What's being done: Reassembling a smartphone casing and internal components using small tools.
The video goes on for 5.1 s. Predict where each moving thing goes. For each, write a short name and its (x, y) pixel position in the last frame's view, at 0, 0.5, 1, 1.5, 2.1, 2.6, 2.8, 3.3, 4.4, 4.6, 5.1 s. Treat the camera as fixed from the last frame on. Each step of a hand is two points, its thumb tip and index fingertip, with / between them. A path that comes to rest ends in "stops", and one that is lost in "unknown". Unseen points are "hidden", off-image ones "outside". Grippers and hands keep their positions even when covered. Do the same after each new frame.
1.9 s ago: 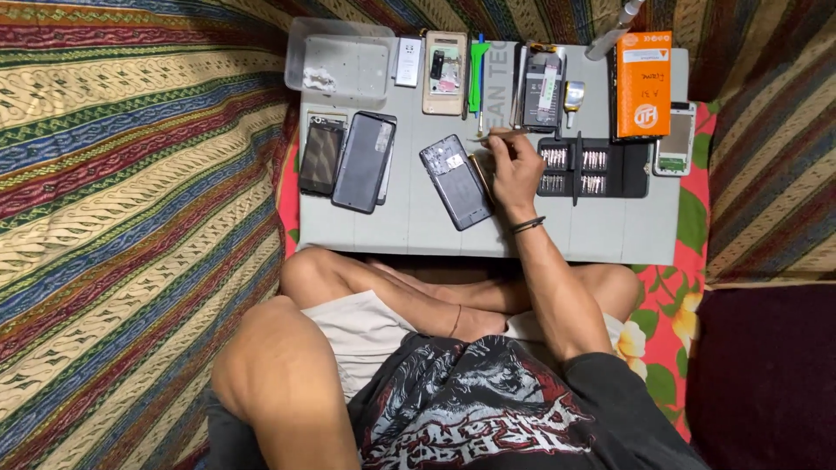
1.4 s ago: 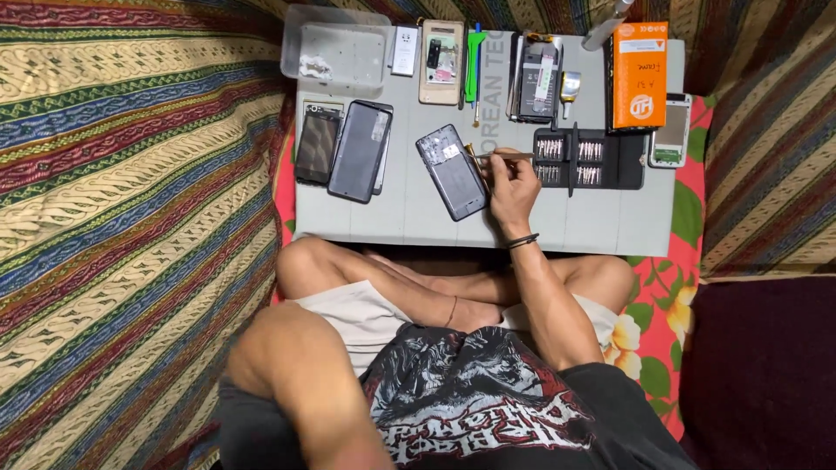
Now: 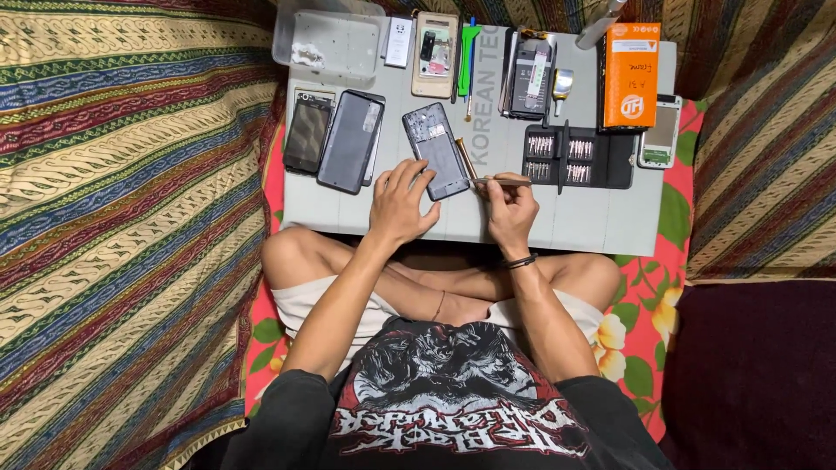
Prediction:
silver tweezers: (504, 181) (497, 190) (494, 190) (493, 190) (491, 190) (489, 191) (494, 191) (498, 148) stops
gold precision screwdriver: (468, 164) (468, 164) (468, 164) (468, 164) (468, 164) (468, 164) (468, 164) (468, 164) (486, 141) (490, 158) (475, 173)
left hand: (439, 204)/(434, 175) (438, 202)/(434, 174) (439, 201)/(435, 174) (439, 201)/(435, 174) (439, 201)/(435, 174) (438, 201)/(434, 174) (438, 201)/(434, 174) (429, 192)/(419, 179) (426, 191)/(420, 177) (434, 195)/(426, 175) (438, 197)/(427, 176)
right hand: (492, 181)/(496, 177) (484, 185)/(490, 183) (480, 186)/(486, 182) (482, 186)/(486, 182) (482, 186)/(486, 183) (481, 187)/(485, 184) (486, 186)/(491, 182) (495, 158)/(505, 139) (485, 148)/(488, 135) (496, 152)/(522, 137) (484, 167)/(503, 150)

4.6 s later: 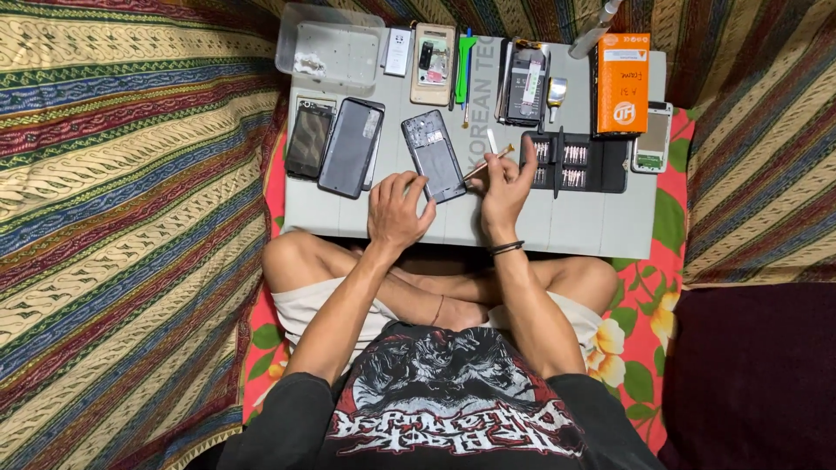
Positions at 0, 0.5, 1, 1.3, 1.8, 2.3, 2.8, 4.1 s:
gold precision screwdriver: (487, 163) (473, 178) (478, 176) (473, 179) (457, 189) (457, 188) (450, 187) (495, 164)
right hand: (493, 158)/(518, 144) (482, 174)/(500, 157) (490, 174)/(507, 158) (486, 175)/(503, 160) (457, 187)/(461, 175) (449, 185)/(458, 172) (451, 186)/(450, 174) (486, 166)/(514, 148)

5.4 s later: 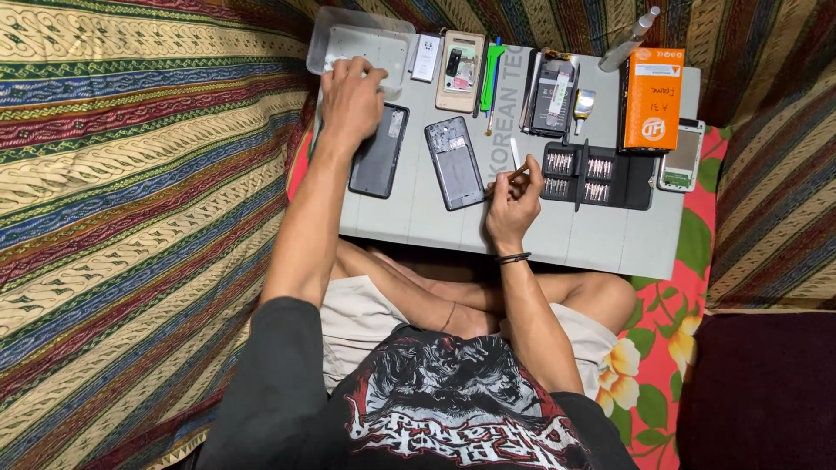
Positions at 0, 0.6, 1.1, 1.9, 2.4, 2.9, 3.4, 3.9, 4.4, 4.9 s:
clear plastic container: (359, 48) (359, 48) (359, 48) (360, 57) (358, 60) (367, 64) (368, 64) (368, 63) (365, 63) (361, 59)
left hand: (380, 95)/(384, 77) (367, 91)/(382, 89) (365, 100)/(384, 93) (383, 97)/(386, 94) (395, 93)/(394, 90) (404, 104)/(402, 94) (406, 103)/(400, 102) (405, 105)/(396, 102) (403, 103)/(399, 97) (397, 98)/(397, 93)

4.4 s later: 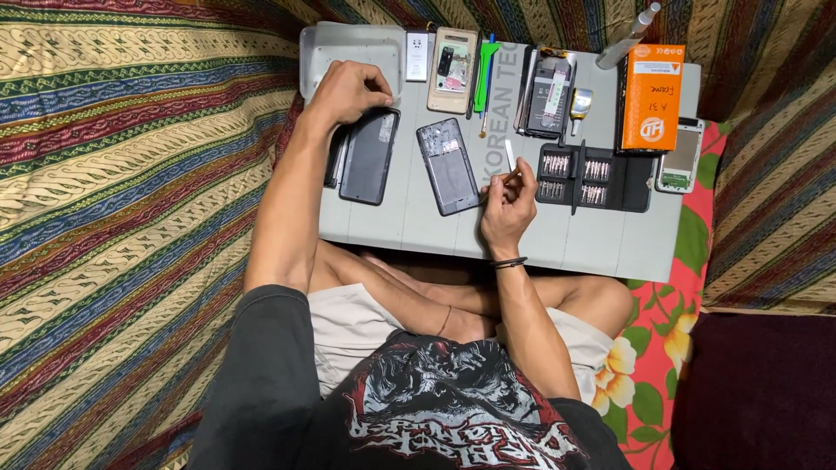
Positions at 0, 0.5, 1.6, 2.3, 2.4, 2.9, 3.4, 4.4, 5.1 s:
clear plastic container: (351, 63) (346, 58) (334, 57) stops
left hand: (393, 102)/(389, 96) (387, 97)/(387, 92) (393, 92)/(392, 80) (437, 168)/(437, 156) (439, 169)/(439, 156) (436, 167)/(439, 156) (442, 169)/(441, 160) (450, 183)/(448, 165) (456, 189)/(456, 171)
right hand: (499, 178)/(520, 160) (500, 177)/(519, 161) (500, 176)/(520, 159) (501, 176)/(524, 158) (501, 176)/(524, 158) (502, 175)/(525, 158) (502, 175)/(522, 159) (503, 168)/(535, 152) (500, 167)/(532, 151)

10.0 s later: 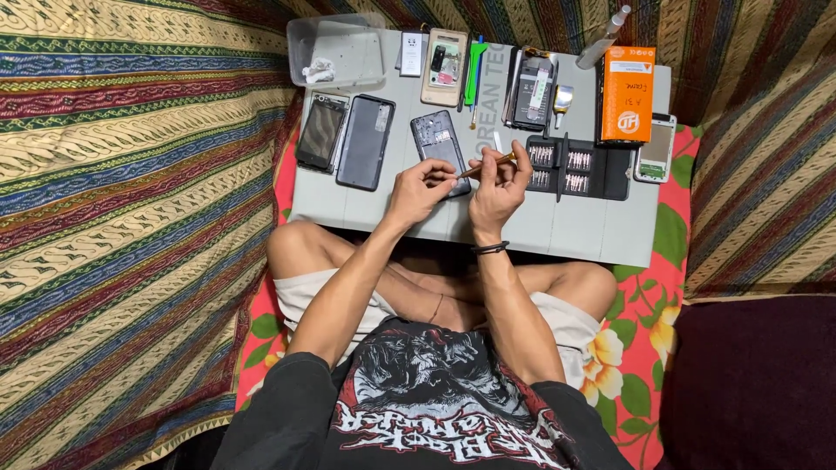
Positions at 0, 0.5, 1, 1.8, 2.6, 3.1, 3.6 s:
right hand: (492, 157)/(516, 143) (492, 159)/(517, 145) (497, 165)/(520, 146) (500, 171)/(523, 165) stops

